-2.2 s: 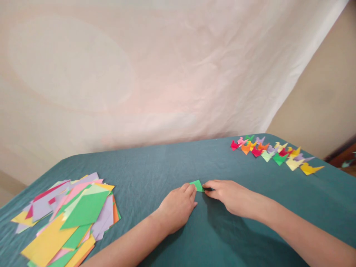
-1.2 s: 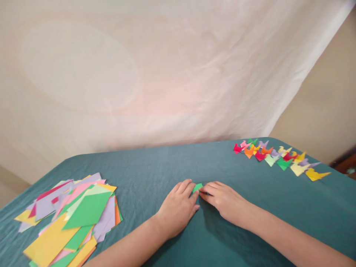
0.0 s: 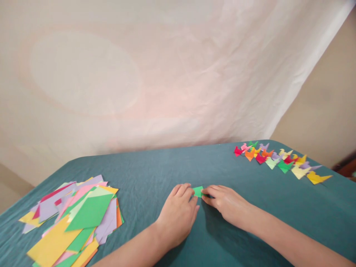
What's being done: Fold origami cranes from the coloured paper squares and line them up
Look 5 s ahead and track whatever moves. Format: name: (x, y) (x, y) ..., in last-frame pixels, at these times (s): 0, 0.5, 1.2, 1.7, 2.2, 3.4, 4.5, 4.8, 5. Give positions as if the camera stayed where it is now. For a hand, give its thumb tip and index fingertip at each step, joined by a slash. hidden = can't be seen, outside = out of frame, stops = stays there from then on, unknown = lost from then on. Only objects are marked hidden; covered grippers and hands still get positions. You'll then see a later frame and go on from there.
left hand: (198, 205)/(197, 200) (203, 211)/(203, 197) (195, 202)/(193, 200) (196, 201)/(200, 198) (197, 199)/(199, 199) (195, 194)/(193, 183) (199, 205)/(202, 202) (195, 201)/(203, 189) (193, 200)/(200, 187)
right hand: (207, 201)/(203, 201) (209, 201)/(202, 203) (212, 198)/(202, 202) (207, 191)/(196, 185) (208, 189)/(203, 189) (208, 196)/(199, 196) (204, 200)/(202, 201) (205, 200)/(204, 203) (204, 196)/(205, 201)

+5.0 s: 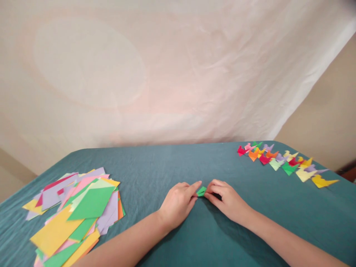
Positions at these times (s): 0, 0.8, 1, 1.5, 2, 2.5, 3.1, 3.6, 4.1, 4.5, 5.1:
left hand: (195, 197)/(203, 184) (198, 200)/(205, 197) (200, 205)/(204, 197) (201, 207)/(203, 198) (201, 208)/(203, 198) (195, 196)/(196, 194) (194, 196)/(195, 198) (209, 218)/(203, 195) (209, 219)/(204, 195) (208, 220)/(203, 195) (208, 223)/(204, 195)
right hand: (206, 194)/(207, 199) (206, 191)/(208, 196) (206, 191)/(209, 196) (207, 190)/(209, 194) (208, 194)/(199, 193) (208, 194)/(200, 194) (208, 194)/(200, 194) (208, 193)/(200, 192) (213, 201)/(202, 194) (214, 202)/(203, 195) (217, 201)/(202, 197)

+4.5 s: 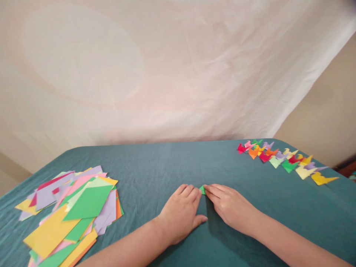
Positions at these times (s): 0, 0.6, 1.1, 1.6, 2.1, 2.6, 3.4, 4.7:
left hand: (209, 219)/(203, 194) (209, 222)/(204, 194) (208, 224)/(203, 194) (206, 217)/(203, 195) (197, 198)/(202, 193) (197, 201)/(201, 194) (195, 198)/(202, 188) (207, 211)/(205, 191)

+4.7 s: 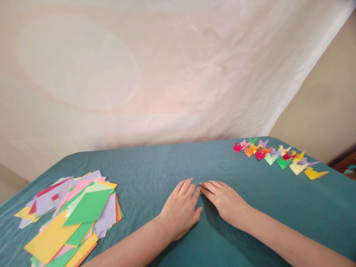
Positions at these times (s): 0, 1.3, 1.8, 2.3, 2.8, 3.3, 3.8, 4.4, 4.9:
folded green origami paper: (199, 190) (203, 189) (205, 181) (204, 185) (204, 187) (202, 183) stops
left hand: (204, 209)/(202, 190) (201, 195)/(199, 189) (206, 188)/(200, 181) (207, 185)/(203, 186) (208, 189)/(202, 187) (204, 180)/(200, 181) (203, 180)/(200, 178) (202, 179)/(202, 177) (202, 179)/(199, 180)
right hand: (212, 196)/(199, 190) (205, 189)/(206, 186) (208, 180)/(206, 186) (207, 181)/(206, 188) (208, 179)/(208, 190) (205, 187)/(208, 194) (204, 189)/(206, 198) (206, 185)/(205, 191) (207, 184)/(205, 190)

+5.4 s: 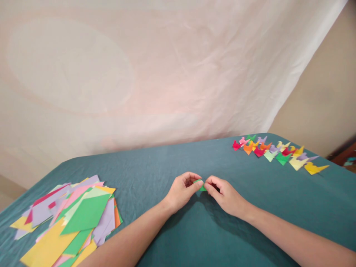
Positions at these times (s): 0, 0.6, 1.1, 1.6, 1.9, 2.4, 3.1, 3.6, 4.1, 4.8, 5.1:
folded green origami paper: (201, 185) (200, 182) (200, 183) (200, 178) (201, 180) (205, 185) (205, 188) (203, 189) (205, 191) (206, 193) (207, 193)
left hand: (203, 183)/(201, 181) (200, 181)/(197, 175) (199, 181)/(197, 176) (203, 184)/(199, 186) (202, 185)/(198, 189) (201, 184)/(201, 190) (201, 185)/(202, 191) (201, 184)/(201, 182) (202, 189)/(203, 188) (204, 195)/(203, 193) (204, 194)/(203, 193)
right hand: (206, 185)/(208, 192) (207, 185)/(209, 192) (208, 184)/(208, 191) (209, 182)/(209, 187) (207, 185)/(207, 190) (208, 183)/(210, 190) (207, 183)/(206, 186) (206, 185)/(206, 183) (206, 185)/(205, 185) (205, 189)/(203, 191) (209, 191)/(205, 193)

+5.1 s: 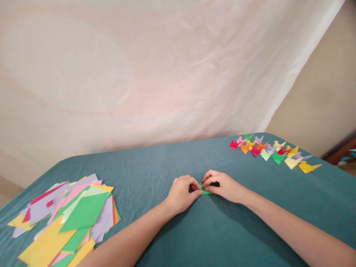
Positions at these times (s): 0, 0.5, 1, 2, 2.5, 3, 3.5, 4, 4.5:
left hand: (201, 192)/(200, 191) (203, 192)/(201, 193) (202, 190)/(200, 192) (199, 189)/(199, 192) (201, 189)/(199, 192) (201, 188)/(201, 183) (202, 200)/(206, 191) (200, 202)/(205, 191) (196, 199)/(201, 191)
right hand: (205, 189)/(203, 191) (207, 189)/(202, 190) (210, 192)/(203, 191) (211, 191)/(202, 195) (219, 200)/(204, 194) (217, 201)/(204, 195) (220, 200)/(204, 194) (218, 200)/(206, 196) (217, 198)/(206, 196)

